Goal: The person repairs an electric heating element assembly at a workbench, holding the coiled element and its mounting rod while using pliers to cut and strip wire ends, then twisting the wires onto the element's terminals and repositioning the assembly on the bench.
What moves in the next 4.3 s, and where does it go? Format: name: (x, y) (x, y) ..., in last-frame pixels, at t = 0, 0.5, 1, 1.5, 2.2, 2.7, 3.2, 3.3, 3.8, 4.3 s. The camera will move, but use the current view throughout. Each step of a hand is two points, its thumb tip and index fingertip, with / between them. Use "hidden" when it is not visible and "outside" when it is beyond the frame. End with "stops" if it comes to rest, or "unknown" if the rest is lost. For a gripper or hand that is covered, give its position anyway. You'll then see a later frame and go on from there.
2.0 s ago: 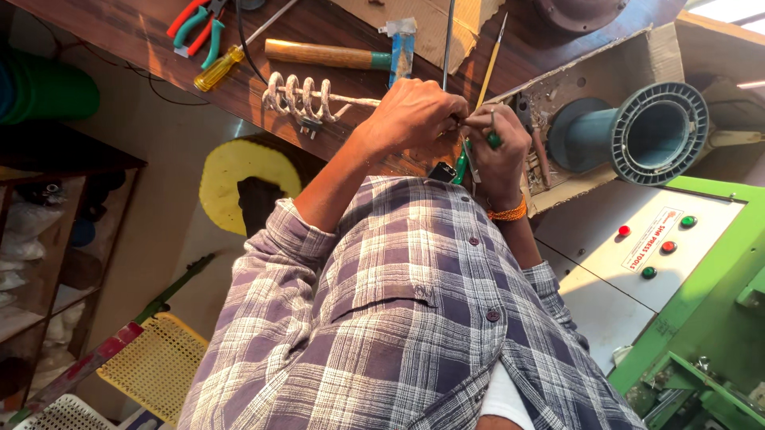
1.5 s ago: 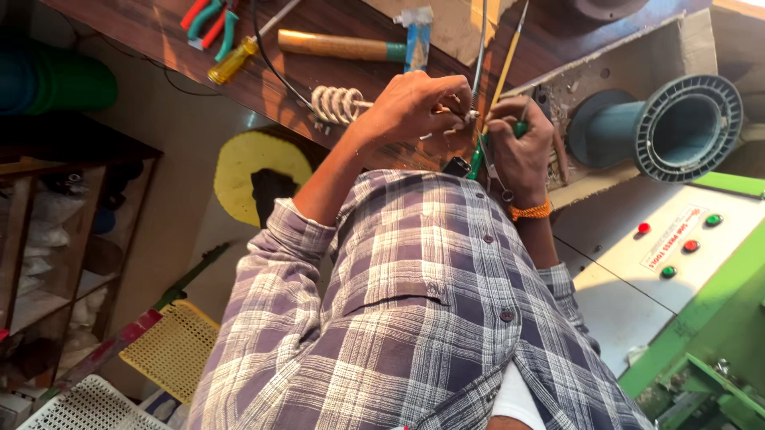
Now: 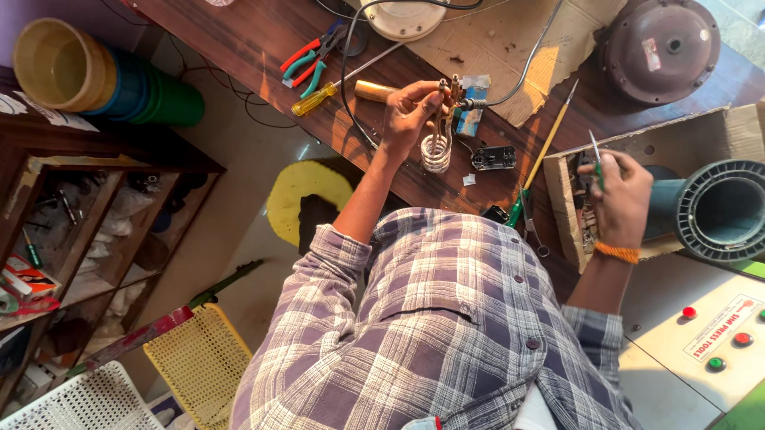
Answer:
coiled immersion heating element: (440, 131) (425, 131) (398, 136) (379, 146) (368, 132) (369, 102) (407, 82) (414, 84) (423, 94) (431, 82)
small green-handled screwdriver: (596, 165) (594, 97) (584, 100) (588, 108) stops
pink-handled combination pliers: (582, 191) (582, 191) (582, 191) (593, 190) (600, 199) (612, 212) (590, 231) (590, 229) (576, 244) (578, 246)
left hand: (447, 87)/(454, 80) (456, 101)/(459, 107) (446, 87)/(448, 95) (458, 109)/(457, 110) (460, 144)/(470, 135) (477, 142)/(484, 129) (498, 162)/(509, 151) (495, 175)/(511, 161) (508, 176)/(531, 166) (527, 175)/(534, 166)
right hand: (605, 156)/(596, 153) (583, 91)/(594, 78) (577, 89)/(591, 66) (582, 202)/(609, 182) (571, 208)/(597, 193) (597, 249)/(589, 221) (587, 279)/(562, 245) (589, 289)/(555, 249) (608, 320)/(545, 274) (607, 321)/(542, 281)

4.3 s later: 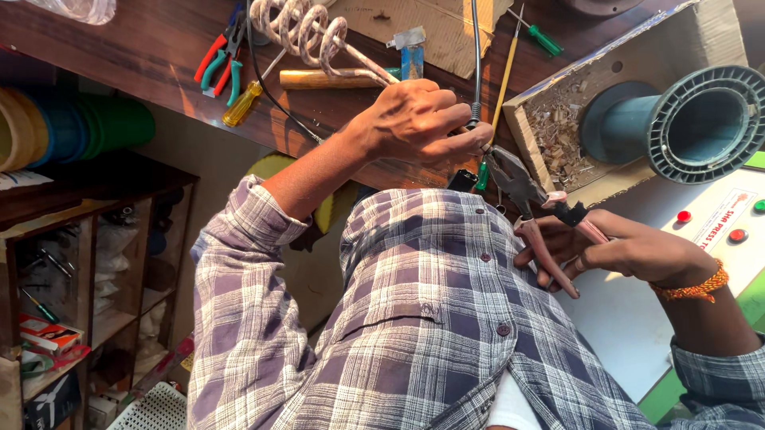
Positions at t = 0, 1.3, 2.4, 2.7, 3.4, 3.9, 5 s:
coiled immersion heating element: (349, 62) (369, 76) (362, 62) (363, 60) (334, 56) (357, 120) (414, 179)
pink-handled combination pliers: (540, 209) (539, 233) (547, 236) (547, 234) (536, 209) (535, 202) (526, 155)
left hand: (478, 137)/(482, 128) (466, 166)/(471, 149) (467, 158)/(457, 148) (463, 159)/(449, 148) (459, 143)/(446, 129) (413, 133)/(425, 109) (415, 130)/(432, 137)
right hand: (586, 267)/(519, 237) (584, 274)/(528, 264) (564, 298)/(535, 252) (563, 292)/(554, 257) (577, 254)/(562, 191) (563, 248)/(535, 216) (513, 215)/(490, 177)

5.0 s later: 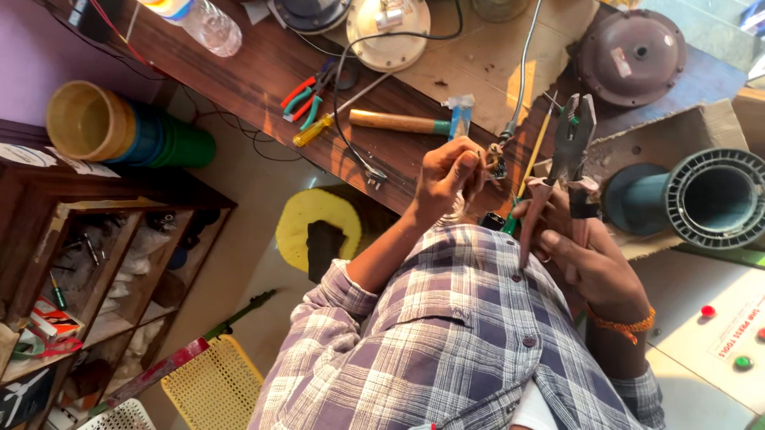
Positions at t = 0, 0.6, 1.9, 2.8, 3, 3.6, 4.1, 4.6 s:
coiled immersion heating element: (460, 198) (468, 171) (470, 185) (455, 167) (454, 167) (453, 168) (438, 153) (456, 141)
pink-handled combination pliers: (564, 179) (554, 188) (590, 226) (586, 232) (586, 234) (581, 235) (552, 249) (560, 247)
left hand: (468, 155)/(481, 166) (488, 144)/(495, 143) (569, 185)/(580, 167) (556, 183)/(579, 160) (552, 185)/(580, 162) (550, 188)/(566, 168) (526, 198)/(531, 189) (539, 197)/(555, 187)
right hand: (547, 237)/(527, 208) (540, 231)/(523, 213) (573, 271)/(562, 238) (562, 269)/(579, 238) (562, 268)/(572, 244) (561, 270)/(566, 249) (528, 277)/(542, 259) (538, 266)/(564, 239)

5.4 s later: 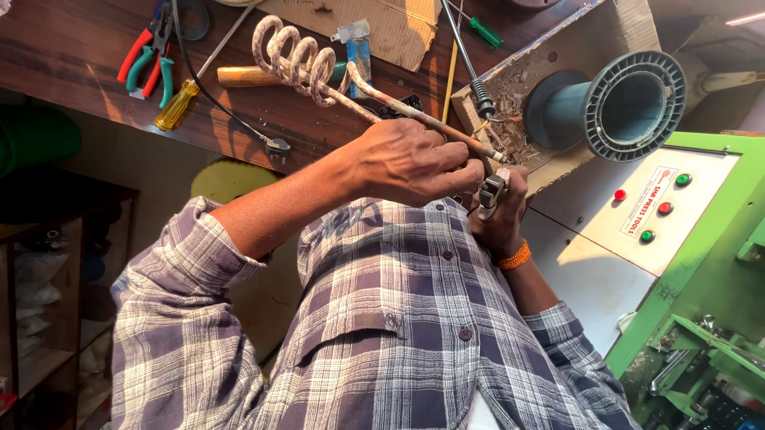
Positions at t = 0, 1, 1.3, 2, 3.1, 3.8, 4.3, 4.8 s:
coiled immersion heating element: (356, 96) (333, 66) (364, 102) (339, 116) (361, 97) (384, 103) (381, 104) (378, 112)
pink-handled combination pliers: (491, 195) (502, 163) (520, 134) (512, 124) (524, 159) stops
left hand: (457, 171)/(465, 165) (418, 128)/(453, 112) (402, 61)/(402, 60) (355, 81)/(362, 87) outside (342, 24)/outside (326, 32)/(323, 12) (314, 32)/outside
right hand: (481, 189)/(504, 168) (486, 185)/(513, 152) (510, 162)/(534, 128) (502, 145)/(525, 122) (382, 95)/(371, 64) (400, 104)/(401, 80) (401, 107)/(402, 84) (395, 118)/(395, 92)

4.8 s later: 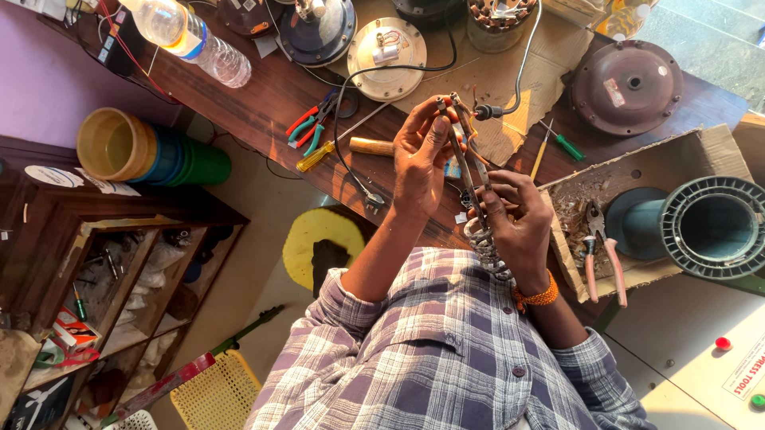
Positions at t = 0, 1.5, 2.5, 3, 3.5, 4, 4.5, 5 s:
coiled immersion heating element: (473, 185) (461, 185) (456, 186) (460, 195) (461, 194) (459, 202) (421, 204) (443, 200)
left hand: (441, 122)/(446, 100) (417, 130)/(426, 116) (415, 137)/(419, 130) (430, 157)/(430, 150) (430, 151)/(430, 148) (438, 154)/(432, 148) (466, 157)/(460, 151) (487, 157)/(472, 159)
right hand: (486, 192)/(490, 174) (478, 195)/(481, 180) (476, 195)/(477, 180) (470, 198)/(468, 185) (470, 198)/(467, 184) (488, 190)/(486, 181) (479, 170)/(487, 149) (495, 167)/(493, 162)

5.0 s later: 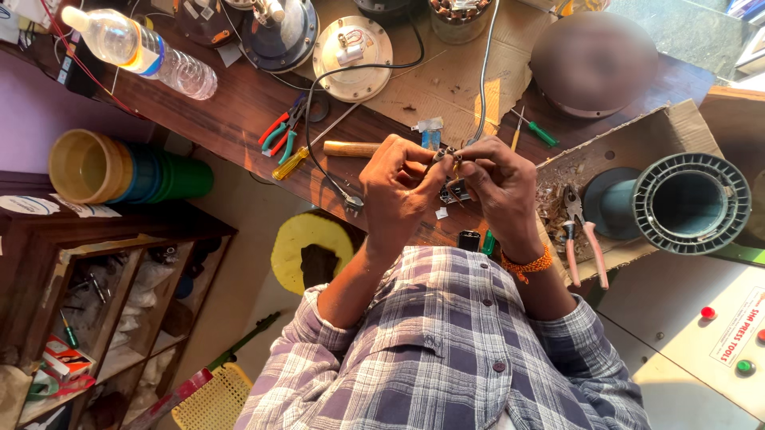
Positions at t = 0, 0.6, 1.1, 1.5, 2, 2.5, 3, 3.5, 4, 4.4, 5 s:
coiled immersion heating element: (412, 203) (398, 236) (397, 227) (391, 221) (391, 218) (389, 204) (403, 185) (406, 183) (405, 175) (402, 180) (413, 178)
left hand: (449, 157)/(436, 160) (444, 156)/(430, 160) (426, 146)/(412, 154) (417, 142)/(403, 148) (419, 140)/(403, 144) (417, 143)/(406, 143) (417, 156)/(408, 152) (418, 159)/(410, 155) (416, 146)/(411, 142) (411, 131)/(407, 130) (419, 96)/(413, 96)
right hand: (462, 164)/(460, 158) (456, 157)/(461, 151) (449, 161)/(453, 152) (488, 163)/(484, 162) (487, 174)/(481, 170) (492, 177)/(488, 174) (481, 181)/(477, 177) (485, 181)/(482, 177) (475, 163)/(469, 159) (472, 169)/(465, 166) (450, 169)/(447, 162)

